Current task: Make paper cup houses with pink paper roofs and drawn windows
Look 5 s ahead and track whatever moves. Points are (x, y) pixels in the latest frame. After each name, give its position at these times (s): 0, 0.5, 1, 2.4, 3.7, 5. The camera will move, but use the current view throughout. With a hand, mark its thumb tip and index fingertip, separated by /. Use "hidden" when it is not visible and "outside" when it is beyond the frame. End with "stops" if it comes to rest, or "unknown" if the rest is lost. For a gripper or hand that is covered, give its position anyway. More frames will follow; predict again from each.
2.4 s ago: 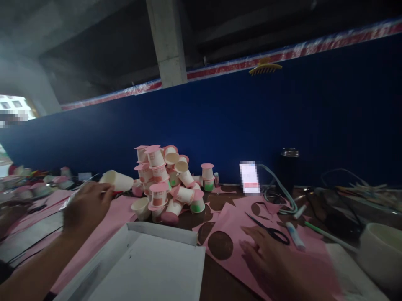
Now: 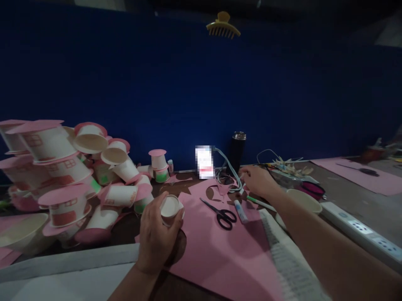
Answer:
white marker pen: (242, 190) (243, 184) (245, 177) (188, 229) (212, 208) (219, 203)
pink marker cap: hidden hidden hidden (171, 216) (189, 219) (173, 260)
left hand: (181, 210)/(167, 193) (178, 208)/(163, 192) (173, 205)/(156, 190) (169, 206)/(173, 210) (188, 211)/(185, 225) (162, 197)/(159, 200)
right hand: (239, 176)/(240, 173) (238, 185)/(241, 181) (241, 179)/(245, 175) (198, 237)/(195, 238) (211, 205)/(212, 208) (213, 202)/(210, 202)

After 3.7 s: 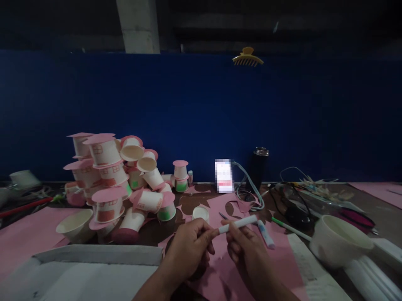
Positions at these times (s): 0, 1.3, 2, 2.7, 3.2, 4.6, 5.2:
plain white paper cup: (201, 217) (201, 217) (196, 212) (203, 223) (204, 224) (206, 229) (204, 223)
white marker pen: (238, 224) (244, 219) (236, 224) (236, 224) (236, 224) (235, 225) (226, 243)
pink marker cap: (215, 232) (196, 274) stops
left hand: (213, 223)/(209, 238) (188, 206)/(183, 209) (198, 210)/(189, 195) (209, 224)/(202, 204) (210, 226)/(203, 205) (208, 219)/(203, 204) (207, 219)/(204, 207)
right hand: (237, 220)/(236, 224) (237, 218)/(233, 217) (229, 223)/(223, 222) (229, 222)/(223, 222) (229, 222)/(223, 222) (227, 225)/(222, 224) (212, 242)/(208, 237)

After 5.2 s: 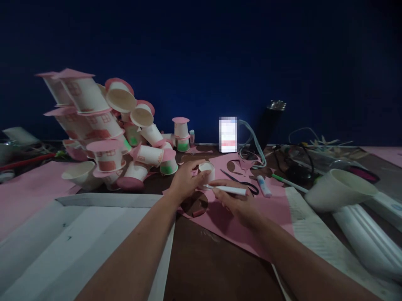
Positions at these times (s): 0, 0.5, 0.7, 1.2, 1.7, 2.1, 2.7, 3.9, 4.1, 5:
white marker pen: (227, 190) (212, 187) (208, 189) (209, 189) (217, 187) (225, 179) (228, 171) (222, 156) (221, 155) hidden
right hand: (214, 188)/(209, 185) (203, 187)/(201, 188) (200, 187)/(197, 186) (201, 188)/(200, 188) (209, 187)/(212, 192) (218, 182)/(220, 187) (221, 173)/(225, 181) (213, 162)/(215, 161) (211, 162)/(212, 162) unknown

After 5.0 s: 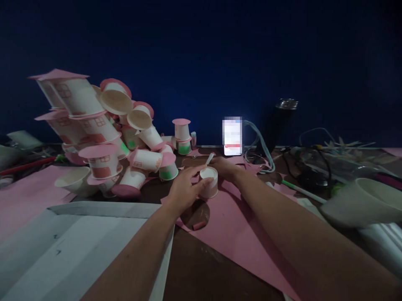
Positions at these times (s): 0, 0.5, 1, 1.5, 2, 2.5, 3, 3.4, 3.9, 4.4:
plain white paper cup: (209, 182) (210, 181) (211, 182) (213, 184) (193, 164) (198, 164) (192, 159) (191, 161) (187, 161) (187, 161)
white marker pen: hidden hidden (208, 151) (257, 185) (253, 192) (253, 192) (258, 194) (252, 195) (251, 193) (250, 189)
pink marker cap: (199, 225) (199, 225) (199, 225) (199, 225) (199, 225) (199, 225) (199, 225) (199, 225) (203, 215) (208, 206)
left hand: (211, 178)/(208, 166) (211, 177)/(206, 166) (210, 177)/(207, 166) (211, 178)/(207, 166) (191, 164)/(181, 149) (184, 160)/(179, 155) (189, 168)/(179, 157) (189, 173)/(183, 161) (195, 215)/(197, 215) (208, 206)/(203, 209)

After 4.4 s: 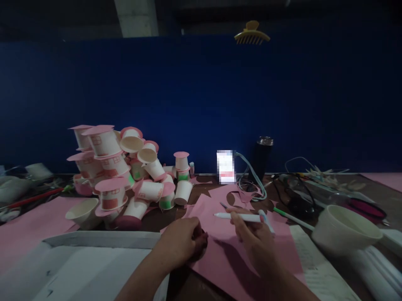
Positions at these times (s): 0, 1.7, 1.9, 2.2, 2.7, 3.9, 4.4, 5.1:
plain white paper cup: (183, 192) hidden hidden (201, 170) (227, 203) (228, 209) (213, 206) (213, 206)
white marker pen: (239, 217) (231, 222) (232, 222) (246, 218) (253, 203) (251, 206) (269, 219) (249, 235)
right hand: (234, 213)/(228, 212) (228, 220)/(224, 223) (228, 219)/(223, 224) (237, 212)/(230, 205) (255, 203)/(250, 195) (241, 209)/(244, 194) (253, 217)/(254, 201) (233, 228)/(231, 220)

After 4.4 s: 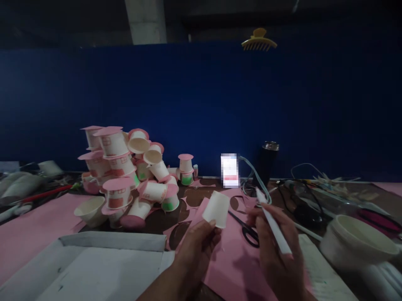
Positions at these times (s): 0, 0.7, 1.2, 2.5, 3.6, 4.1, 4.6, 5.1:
white marker pen: (274, 227) (253, 242) (246, 241) (252, 239) (251, 237) (250, 237) (249, 239) (248, 240)
right hand: (258, 223)/(259, 208) (237, 234)/(235, 225) (232, 235)/(228, 229) (235, 232)/(232, 230) (234, 230)/(230, 225) (234, 231)/(230, 227) (232, 233)/(229, 230) (232, 234)/(228, 232)

